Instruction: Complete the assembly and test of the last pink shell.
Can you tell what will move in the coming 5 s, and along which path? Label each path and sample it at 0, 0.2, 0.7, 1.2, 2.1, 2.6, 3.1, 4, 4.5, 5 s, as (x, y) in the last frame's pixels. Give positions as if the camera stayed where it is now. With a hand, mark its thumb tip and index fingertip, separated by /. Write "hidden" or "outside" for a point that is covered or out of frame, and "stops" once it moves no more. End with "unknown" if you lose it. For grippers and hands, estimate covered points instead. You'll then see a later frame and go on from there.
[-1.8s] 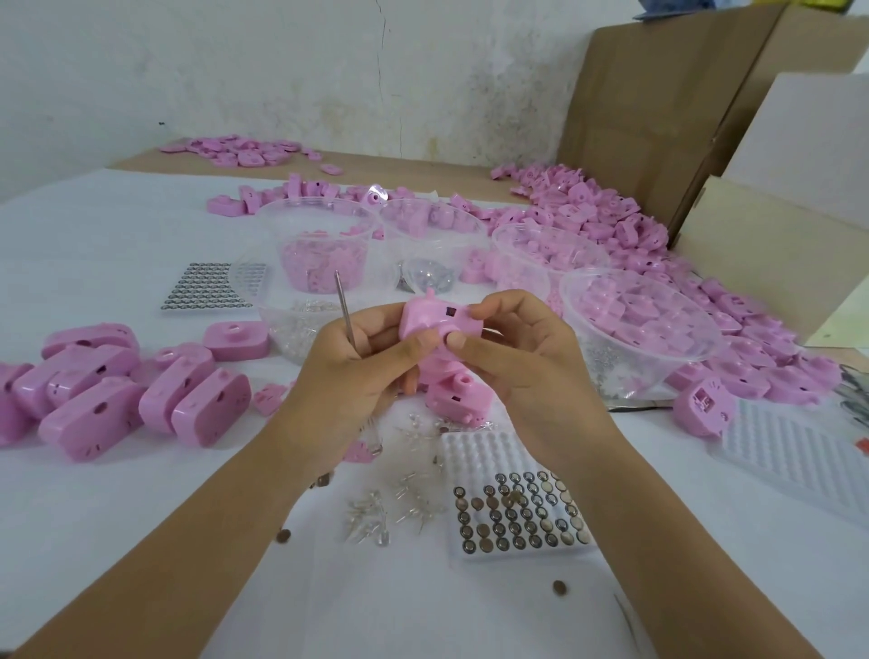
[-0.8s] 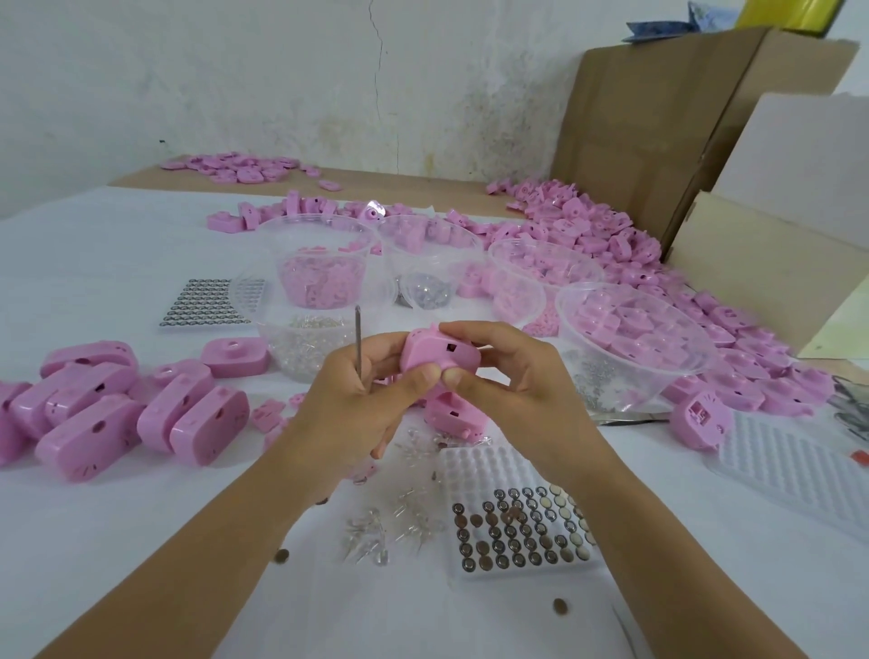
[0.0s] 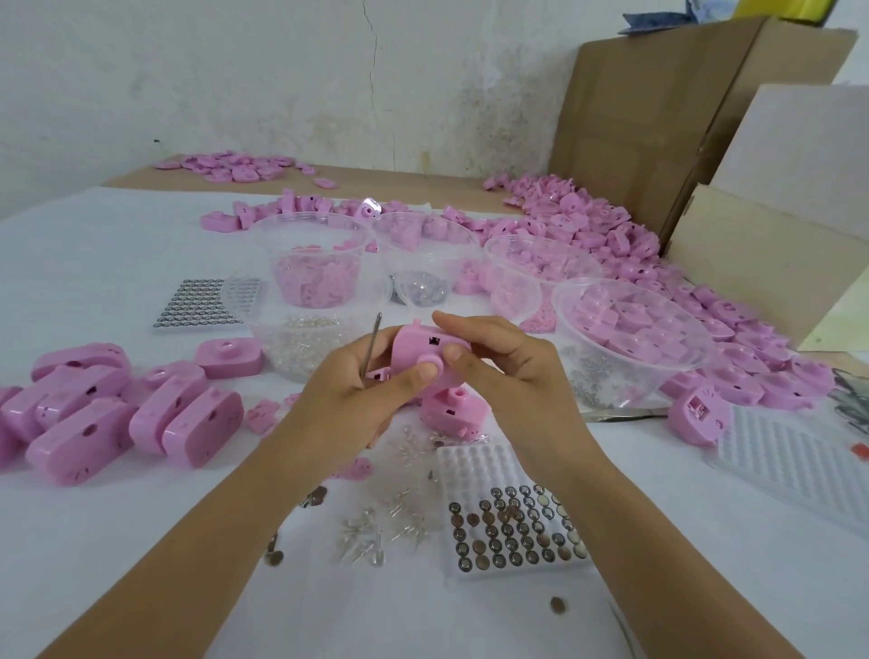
pink plastic toy camera shell: (428, 355) (427, 351) (431, 360) (428, 364) (374, 582) (365, 571) (364, 533) (378, 573) (376, 593) (381, 541)
thin screwdriver with red and clear handle: (367, 364) (354, 359) (377, 357) (381, 353) (293, 447) (367, 440) (483, 381) (430, 480) (403, 461) (488, 389)
left hand: (440, 363)/(446, 337) (435, 369)/(435, 323) (447, 371)/(436, 343) (437, 372)/(427, 348) (333, 397)/(346, 417) (410, 383)/(436, 410) (415, 559)/(393, 477) (423, 588)/(407, 541) (343, 403)/(396, 358) (411, 555)/(409, 472)
right hand: (439, 356)/(432, 321) (425, 381)/(425, 329) (430, 385)/(430, 342) (431, 386)/(428, 348) (391, 555)/(397, 534) (342, 358)/(300, 379) (489, 287)/(458, 321) (457, 312)/(482, 412) (393, 351)/(427, 439) (498, 287)/(520, 384)

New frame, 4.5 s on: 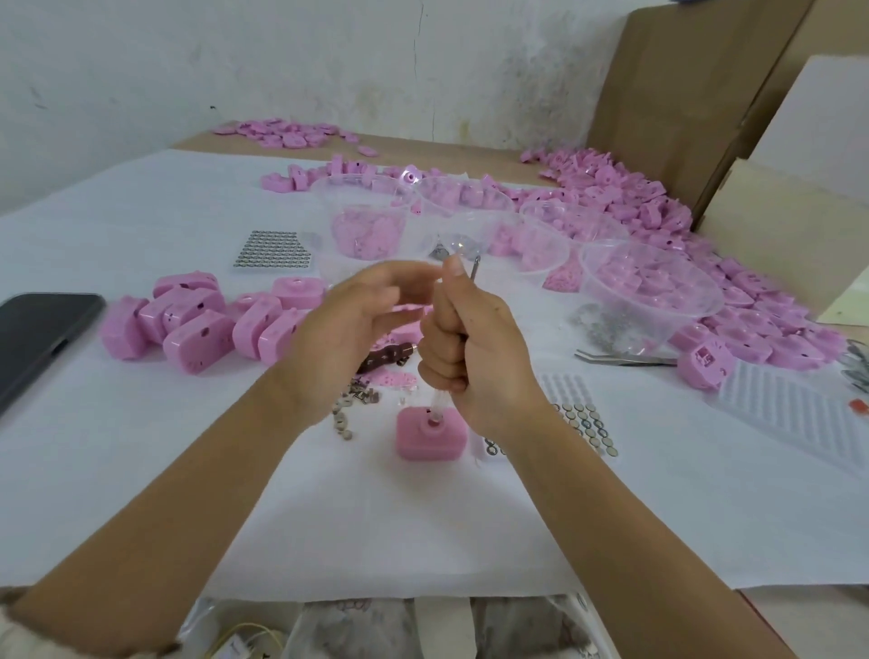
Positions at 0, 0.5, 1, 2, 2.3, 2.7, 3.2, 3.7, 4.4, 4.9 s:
thin screwdriver with red and clear handle: (455, 347) (520, 302) (554, 294) (452, 362) (457, 360) (453, 357) (454, 345) (447, 344) (466, 344) (481, 333)
left hand: (414, 300)/(449, 279) (449, 441)/(449, 381) (451, 457)/(446, 419) (489, 253)/(507, 258) (507, 250)/(521, 298) (480, 257)/(505, 311) (473, 273)/(490, 311) (459, 278)/(474, 313) (483, 289)/(495, 325) (498, 299)/(518, 325)
right hand: (452, 265)/(473, 333) (534, 221)/(546, 299) (556, 218)/(569, 294) (447, 274)/(488, 330) (451, 258)/(459, 333) (441, 278)/(421, 319) (429, 288)/(412, 328) (418, 295)/(402, 337) (438, 299)/(422, 341) (443, 316)/(440, 357)

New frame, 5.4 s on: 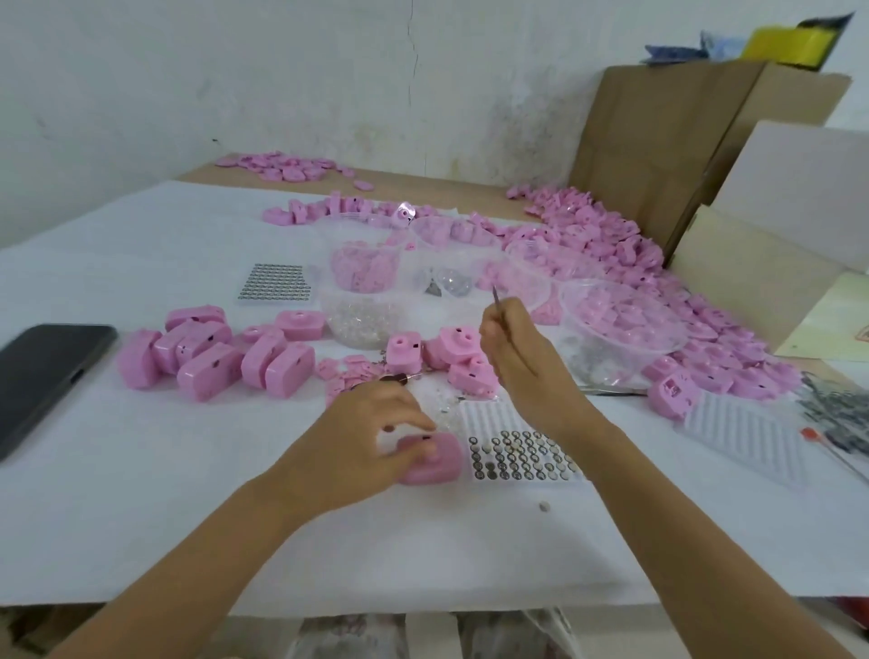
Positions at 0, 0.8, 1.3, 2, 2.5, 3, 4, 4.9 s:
pink plastic toy camera shell: (430, 458) (442, 466) (429, 330) (414, 329) (402, 315) (407, 323) (426, 356) (445, 364)
thin screwdriver with red and clear handle: (502, 326) (482, 412) (495, 392) stops
small clear LED with wire legs: hidden hidden hidden hidden hidden hidden (453, 341) (471, 343)
left hand: (439, 445)/(435, 436) (459, 486)/(438, 464) (404, 324)/(436, 303) (419, 335)/(429, 306) (405, 324)/(420, 293) (410, 328)/(424, 304) (452, 339)/(453, 347) (470, 346)/(477, 353)
right hand: (484, 318)/(483, 339) (486, 396)/(457, 374) (493, 340)/(476, 339) (459, 351)/(457, 371) (412, 414)/(398, 399) (396, 422)/(386, 431) (458, 344)/(457, 356) (519, 290)/(451, 285)

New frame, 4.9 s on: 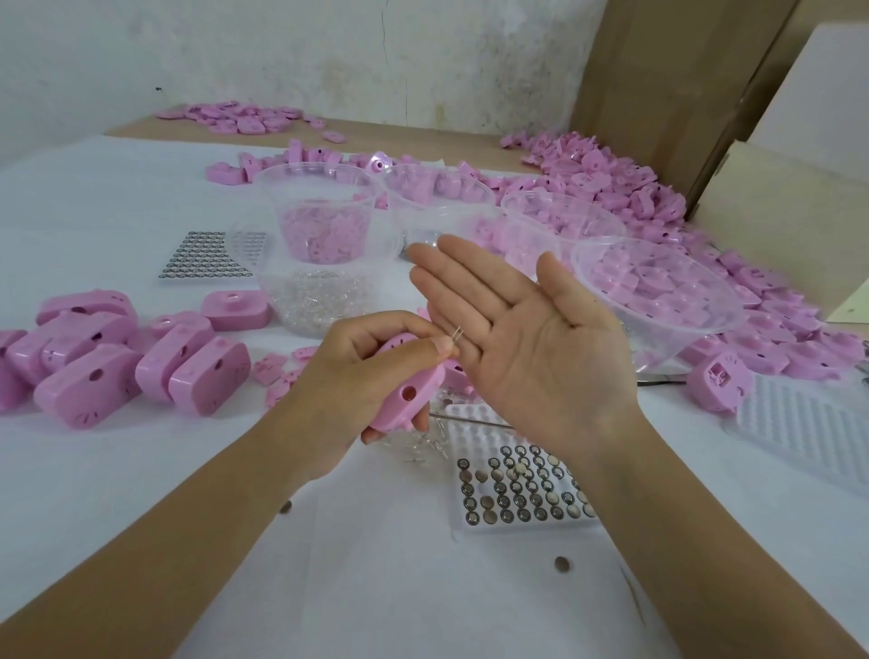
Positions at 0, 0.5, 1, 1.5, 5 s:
pink plastic toy camera shell: (407, 385) (403, 377) (421, 353) (418, 354) (401, 318)
small clear LED with wire legs: (455, 336) (448, 326) (480, 305) (421, 335) (422, 330)
left hand: (454, 340)/(464, 351) (449, 337)/(453, 343) (438, 346)/(422, 324) (415, 311)/(415, 303) (417, 323)/(423, 284)
right hand: (524, 252)/(425, 250) (445, 316)/(449, 329) (478, 296)/(485, 300) (423, 340)/(419, 338) unknown

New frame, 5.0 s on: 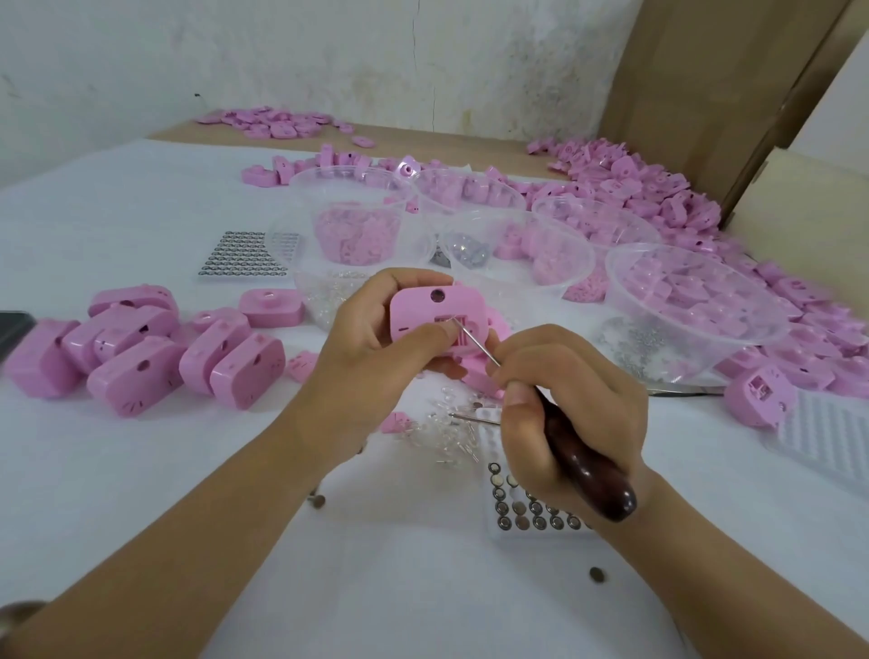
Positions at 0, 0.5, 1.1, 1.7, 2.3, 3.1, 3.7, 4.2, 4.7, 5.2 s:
pink plastic toy camera shell: (439, 319) (433, 320) (444, 331) (461, 333) (462, 359) (444, 449) (443, 475) stops
awl with dark wooden handle: hidden (543, 446) (585, 416) (541, 354) (550, 362) (601, 373) (567, 438) (562, 440) stops
small clear LED with wire legs: (459, 332) (451, 333) (458, 340) (477, 340) (486, 364) (463, 448) (462, 477) stops
left hand: (454, 325)/(462, 287) (438, 325)/(452, 295) (430, 338)/(459, 301) (458, 313)/(473, 304) (495, 370)/(464, 335) (458, 508)/(457, 441) (450, 535)/(457, 478) (448, 531)/(450, 476) stops

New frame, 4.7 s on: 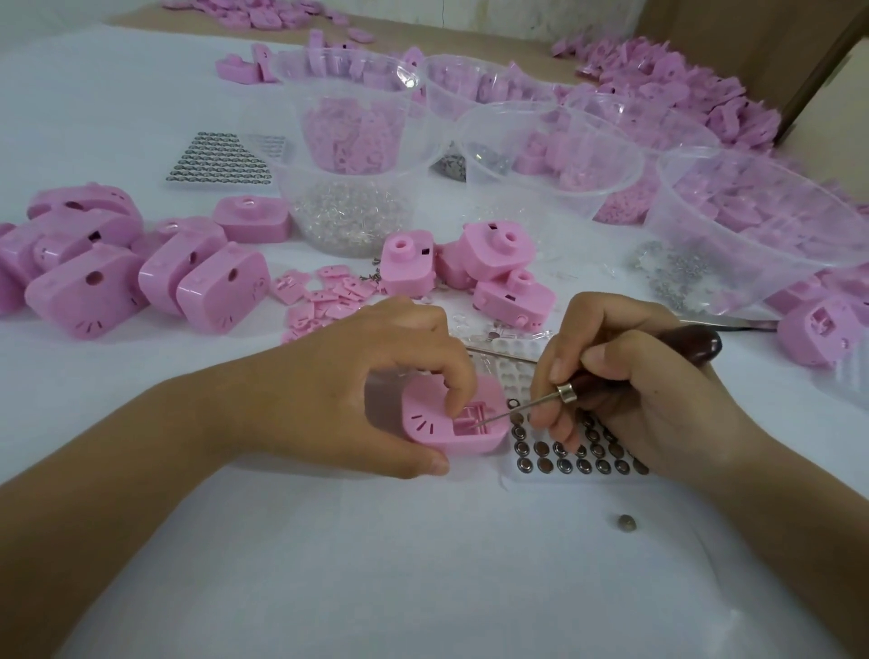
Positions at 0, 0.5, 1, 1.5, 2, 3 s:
left hand: (458, 473)/(465, 413) (456, 475)/(464, 414) (461, 464)/(459, 417) (463, 465)/(464, 413) (461, 464)/(466, 414) (449, 451)/(466, 415)
right hand: (580, 372)/(561, 388) (568, 382)/(558, 393) (582, 369)/(565, 382) (577, 367)/(559, 383) (574, 375)/(559, 387) (545, 364)/(512, 401)

